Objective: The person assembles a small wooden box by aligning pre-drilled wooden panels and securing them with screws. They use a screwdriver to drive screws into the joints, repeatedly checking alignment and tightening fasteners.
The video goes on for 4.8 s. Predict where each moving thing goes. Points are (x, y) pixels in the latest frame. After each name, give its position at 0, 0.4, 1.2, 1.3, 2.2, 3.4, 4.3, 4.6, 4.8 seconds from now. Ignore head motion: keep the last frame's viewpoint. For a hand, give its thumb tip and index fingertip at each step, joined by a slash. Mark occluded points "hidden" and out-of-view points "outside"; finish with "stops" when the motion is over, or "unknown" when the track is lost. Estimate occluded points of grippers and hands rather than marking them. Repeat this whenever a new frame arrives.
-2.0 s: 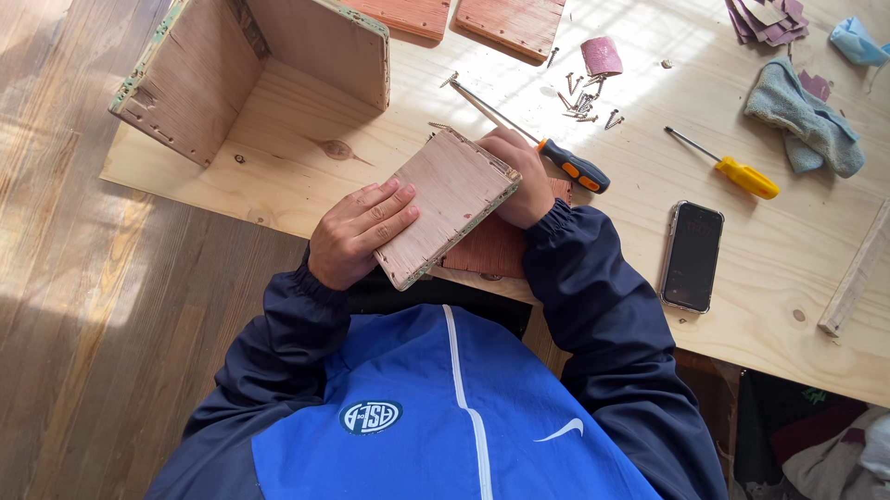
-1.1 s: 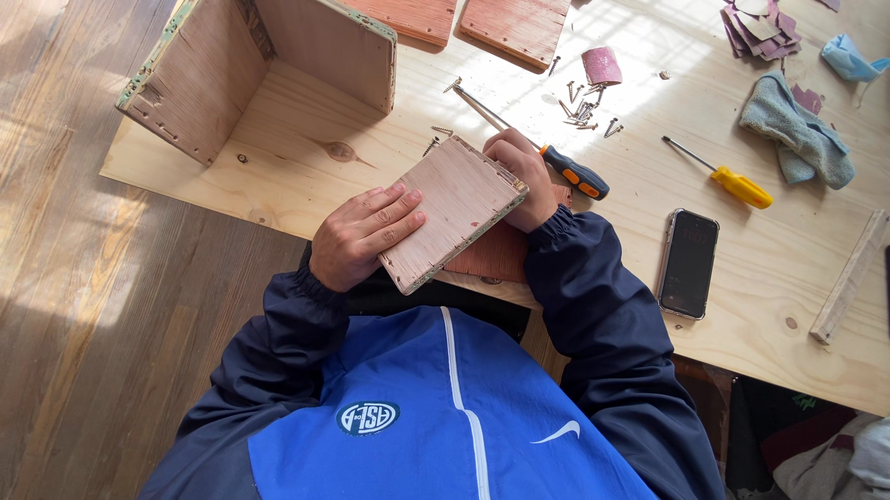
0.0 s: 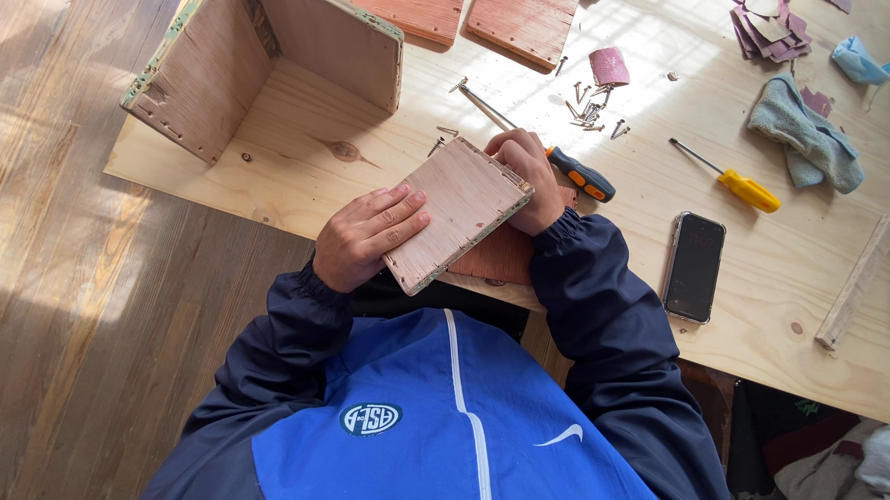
small pale plywood corner piece: (456, 214) (457, 213) (453, 210) (452, 209) (433, 192) (451, 209) (678, 81) (684, 84) (667, 72)
right hand: (483, 171)/(495, 170) (483, 173)/(500, 174) (481, 170)/(484, 166) (481, 169)/(484, 164) (491, 165)/(504, 156) (480, 181)/(484, 171) (702, 109)/(686, 126) (704, 110)/(686, 122) (670, 100)/(654, 125)

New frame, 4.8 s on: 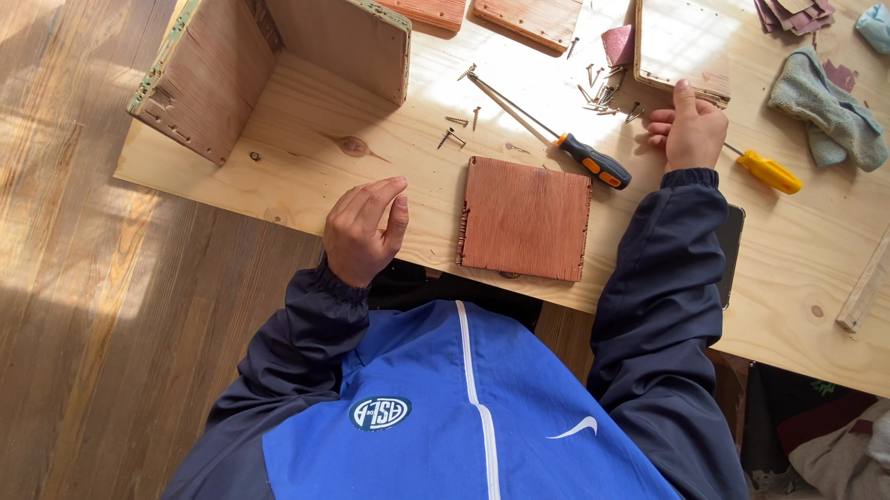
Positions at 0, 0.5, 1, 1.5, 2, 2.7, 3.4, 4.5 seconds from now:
red-stained wooden panel: (527, 18) (527, 18) outside outside outside (484, 125) (487, 146) (445, 136)
left hand: (401, 197)/(403, 183) (401, 196)/(405, 183) (400, 194)/(404, 182) (400, 192)/(405, 182) (400, 191)/(405, 183) (470, 175)/(469, 137) (484, 188)/(471, 134) (425, 158)/(424, 143)
right hand: (686, 77)/(668, 104) (596, 46)/(617, 44) (488, 29)/outside outside outside (443, 223)/(464, 155) (440, 216)/(501, 124) (473, 142)/(490, 81)

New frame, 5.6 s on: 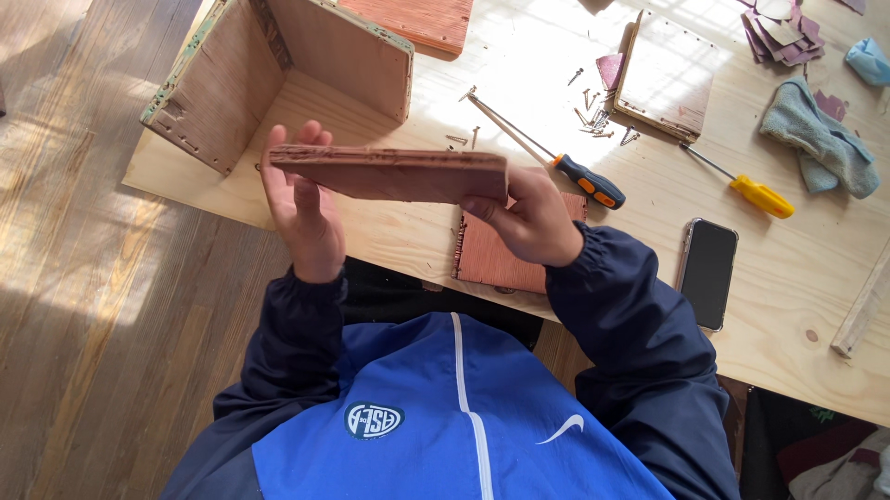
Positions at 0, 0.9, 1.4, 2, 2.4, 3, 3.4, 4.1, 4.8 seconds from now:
large green-edged plywood corner assembly: (277, 69) (277, 69) (277, 69) (277, 69) (277, 69) (277, 69) (277, 69) (277, 61) (314, 60)
red-stained wooden panel: (389, 172) (454, 163) (484, 183) (486, 180) (487, 176) (476, 177) (449, 171) (349, 129) (355, 136)
left hand: (300, 175)/(274, 132) (456, 260)/(442, 185) (488, 272)/(467, 184) (495, 270)/(471, 183) (497, 246)/(473, 178) (469, 236)/(446, 185) (417, 222)/(409, 192) (342, 153)/(311, 127) (340, 133)/(333, 111)
right hand: (462, 193)/(477, 194) (491, 134)/(470, 134) (499, 135)/(473, 147) (491, 135)/(461, 149) (497, 133)/(468, 140) (473, 179)/(450, 180) (459, 169)/(455, 176) (387, 124)/(386, 82) (419, 146)/(426, 143)

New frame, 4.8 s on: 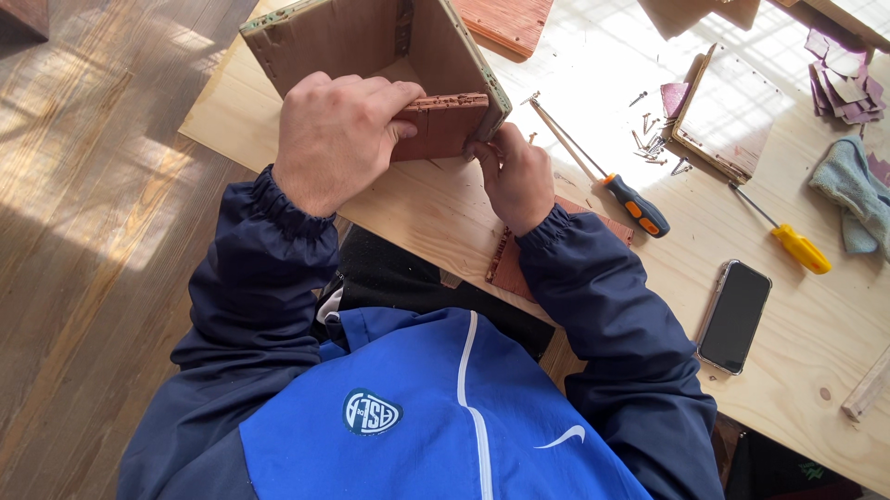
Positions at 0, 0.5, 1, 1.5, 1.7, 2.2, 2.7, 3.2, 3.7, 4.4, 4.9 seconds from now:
large green-edged plywood corner assembly: (389, 42) (457, 43) (462, 38) (455, 54) (452, 57) (451, 64) stops
red-stained wooden panel: (424, 125) (408, 120) (327, 95) (311, 89) (311, 80) (310, 85) (300, 82) (300, 82) (297, 87) stops
left hand: (410, 120)/(409, 97) (417, 113)/(419, 88) (458, 130)/(429, 112) (427, 127)/(404, 114) (425, 131)/(407, 114) (431, 135)/(411, 119) (426, 138)/(405, 115) (428, 137)/(406, 117) (429, 139)/(408, 118) (457, 110)/(415, 111) (455, 112)/(473, 84)
right hand: (477, 144)/(484, 143) (464, 151)/(489, 160) (438, 153)/(471, 162) (423, 156)/(453, 158) (425, 171)/(449, 166) (423, 170)/(446, 165) (424, 171)/(445, 162) (427, 174)/(444, 160) (425, 172)/(442, 161) (429, 170)/(444, 163) (428, 172)/(448, 169)

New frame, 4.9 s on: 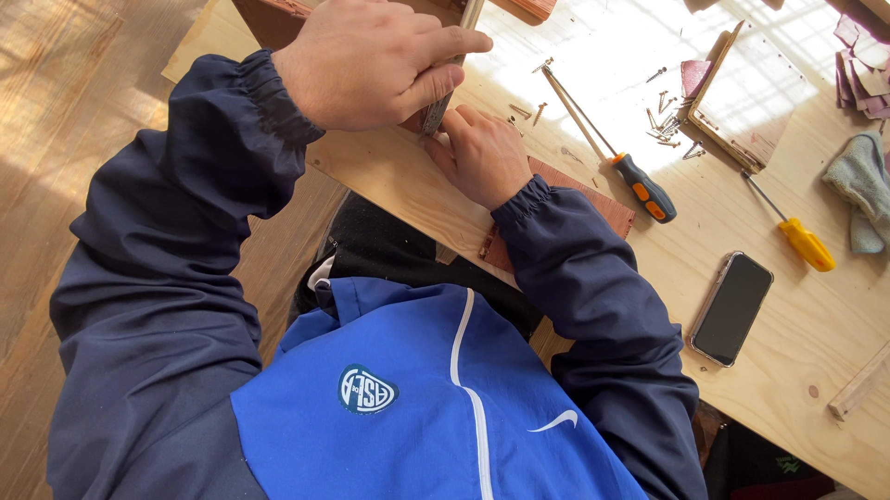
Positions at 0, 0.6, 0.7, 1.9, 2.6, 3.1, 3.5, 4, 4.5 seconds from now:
large green-edged plywood corner assembly: (462, 14) (464, 8) (457, 6) (447, 102) (475, 22) (470, 27) stops
red-stained wooden panel: (289, 31) (295, 30) (293, 31) (300, 28) (311, 37) (355, 68) stops
left hand: (460, 68)/(481, 39) (466, 68)/(497, 17) (484, 72)/outside (471, 56)/outside (466, 64)/(499, 7) unknown
right hand: (428, 137)/(449, 135) (427, 132)/(447, 131) (429, 133)/(443, 132) (428, 135)/(450, 133) (439, 96)/(447, 60) (439, 94)/(447, 67) (447, 102)/(481, 40) (446, 104)/(475, 46) (445, 104)/(472, 46)

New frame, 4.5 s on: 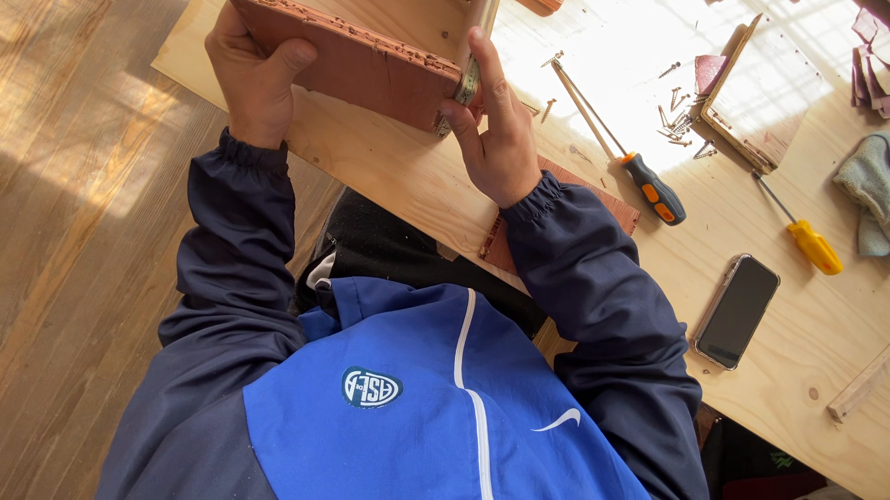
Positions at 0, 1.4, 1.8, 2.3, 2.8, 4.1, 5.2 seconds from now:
red-stained wooden panel: (355, 61) (356, 63) (355, 61) (356, 59) (357, 60) (333, 59) (211, 18)
red-stained wooden panel with chipped edge: (567, 208) (567, 208) (567, 208) (567, 208) (567, 208) (550, 235) (388, 129)
left hand: (315, 49)/(289, 11) (319, 52)/(295, 19) (319, 53)/(293, 17) (320, 50)/(289, 18) (319, 52)/(290, 18) (289, 44)/(266, 1) (159, 15)/outside
right hand: (451, 102)/(482, 42) (457, 103)/(467, 60) (458, 104)/(465, 65) (459, 105)/(465, 66) (459, 107)/(465, 65) (517, 270)/(534, 163) (410, 103)/(410, 65)

